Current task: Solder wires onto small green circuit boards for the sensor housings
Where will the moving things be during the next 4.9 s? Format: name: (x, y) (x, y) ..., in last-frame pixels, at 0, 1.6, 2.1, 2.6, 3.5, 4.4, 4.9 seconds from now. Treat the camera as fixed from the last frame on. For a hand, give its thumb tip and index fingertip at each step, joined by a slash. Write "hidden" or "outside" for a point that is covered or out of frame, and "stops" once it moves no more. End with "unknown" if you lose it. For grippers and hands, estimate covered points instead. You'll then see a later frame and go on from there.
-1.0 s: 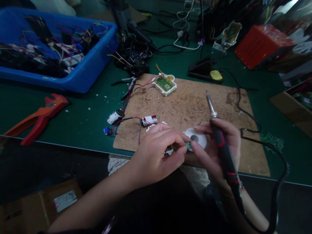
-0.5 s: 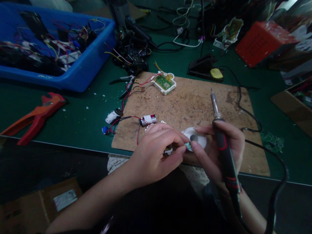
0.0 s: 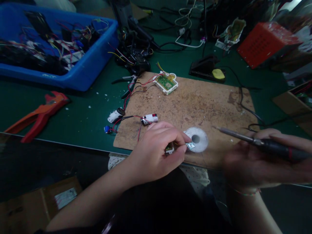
black and red soldering iron: (273, 148) (249, 153) (249, 154) (258, 155) (307, 84) (249, 43) (249, 43)
left hand: (183, 147)/(183, 150) (182, 147)/(184, 151) (183, 146)/(184, 150) (182, 147)/(184, 151) (180, 145)/(184, 150) (184, 145)/(185, 150) (173, 147)/(175, 142)
right hand: outside/(271, 135) (250, 143)/(237, 149) (247, 143)/(238, 150) (259, 137)/(247, 140) outside/(285, 71) (228, 65)/(228, 71) outside

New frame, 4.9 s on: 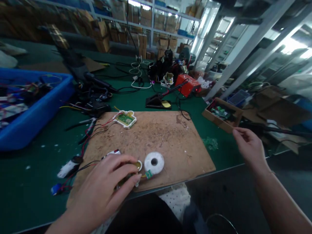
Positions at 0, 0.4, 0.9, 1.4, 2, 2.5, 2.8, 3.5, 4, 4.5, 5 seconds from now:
white sensor housing with circuit board and wires: (126, 177) (131, 162) (137, 147) (132, 146) (131, 148) (127, 144) (129, 144) (131, 147) (129, 148) (131, 151) (133, 151)
small green circuit board: (149, 174) (146, 152) (143, 129) (143, 127) (146, 132) (138, 127) (139, 131) (140, 136) (142, 133) (144, 130) (146, 127)
black heat-shrink sleeve: hidden hidden hidden (198, 127) (166, 133) (145, 126) (143, 130) (143, 134) (143, 129) (144, 127) (142, 131)
right hand: (232, 131)/(232, 130) (236, 114)/(238, 113) (228, 116)/(231, 113) (203, 126)/(200, 125) (165, 138)/(164, 131) (142, 132)/(138, 125) (144, 133)/(137, 127) (147, 137)/(136, 131) (143, 136)/(144, 115) (144, 128)/(141, 125) (141, 134)/(139, 129)

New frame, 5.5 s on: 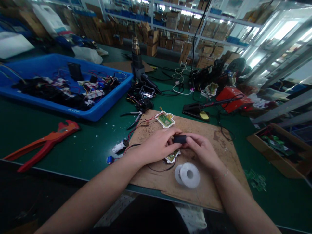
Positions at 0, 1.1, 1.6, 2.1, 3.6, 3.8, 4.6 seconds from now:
white sensor housing with circuit board and wires: (172, 155) (171, 150) (214, 97) (225, 137) (201, 159) stops
small green circuit board: hidden hidden hidden (257, 99) (188, 158) stops
black heat-shrink sleeve: (180, 139) hidden (238, 32) (233, 124) (197, 162) stops
black plastic housing with wires: hidden hidden hidden hidden (143, 105) (145, 113) (120, 196)
left hand: (180, 146)/(183, 135) (179, 135)/(179, 136) unknown
right hand: (184, 139)/(180, 140) (199, 129)/(188, 139) (172, 156)/(176, 118) (221, 124)/(215, 125) (223, 182)/(231, 175) unknown

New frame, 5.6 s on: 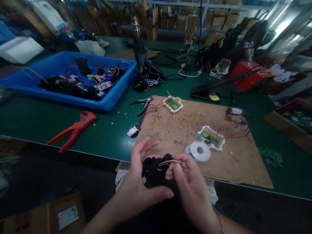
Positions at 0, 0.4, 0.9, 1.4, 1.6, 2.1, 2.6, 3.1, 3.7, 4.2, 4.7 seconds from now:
black and red soldering iron: (230, 80) (230, 80) (230, 80) (230, 80) (230, 80) (230, 80) (230, 80) (230, 80) (304, 82) (259, 150) (227, 145)
small green circuit board: (199, 136) (199, 136) (199, 136) (199, 136) (199, 136) (199, 136) (199, 136) (199, 136) (199, 136) (200, 149) (193, 143)
black plastic housing with wires: (156, 170) (149, 166) (154, 145) (150, 143) (157, 136) stops
left hand: (167, 180)/(148, 139) (152, 148)/(151, 142) (158, 129)/(154, 130) (181, 139)/(177, 133) (181, 132)/(178, 131) (180, 129)/(180, 130) (185, 135)/(182, 133) (183, 137)/(185, 140) (186, 140)/(189, 141) (193, 154)/(196, 154) (186, 153)/(190, 153)
right hand: (176, 162)/(172, 162) (208, 170)/(205, 168) (240, 148)/(240, 144) unknown

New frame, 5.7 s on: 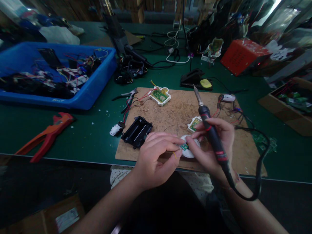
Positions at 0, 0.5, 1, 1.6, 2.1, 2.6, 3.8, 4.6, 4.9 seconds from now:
black and red soldering iron: (212, 134) (243, 137) (254, 138) (215, 145) (213, 145) (215, 145) (252, 143) (238, 148) (237, 149)
white sensor housing with circuit board and wires: (197, 125) (202, 130) (202, 130) (198, 125) (201, 129) stops
small green circuit board: (184, 147) (185, 147) (186, 147) (180, 139) (180, 139) (183, 144) stops
left hand: (179, 152)/(182, 154) (180, 154)/(182, 156) (182, 154)/(184, 155) (173, 153)/(177, 150) (176, 151)/(180, 149) (177, 152)/(178, 152) stops
right hand: (187, 141)/(207, 121) (229, 131)/(232, 123) (268, 133)/(241, 132) (193, 143)/(197, 129) (190, 143)/(195, 128) (189, 143)/(196, 127) (262, 132)/(241, 140) (235, 139)/(233, 149) (232, 139)/(229, 148)

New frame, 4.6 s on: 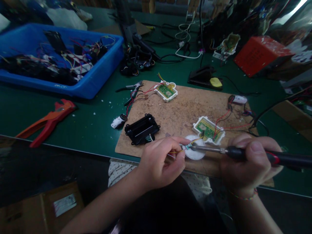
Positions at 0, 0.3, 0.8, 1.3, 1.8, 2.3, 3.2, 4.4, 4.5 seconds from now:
black and red soldering iron: (253, 155) (251, 156) (249, 156) (249, 157) (256, 158) (243, 153) (223, 144) (226, 149) (225, 149)
left hand: (181, 153)/(181, 156) (182, 154)/(181, 155) (183, 154)/(181, 156) (183, 154)/(182, 156) (182, 154)/(181, 156) (182, 154)/(183, 156) (175, 144)/(178, 136) (179, 151)/(181, 152) (179, 151)/(182, 152)
right hand: (250, 144)/(245, 155) (246, 145)/(240, 154) (244, 145)/(239, 154) (242, 145)/(238, 153) (253, 147)/(247, 155) unknown

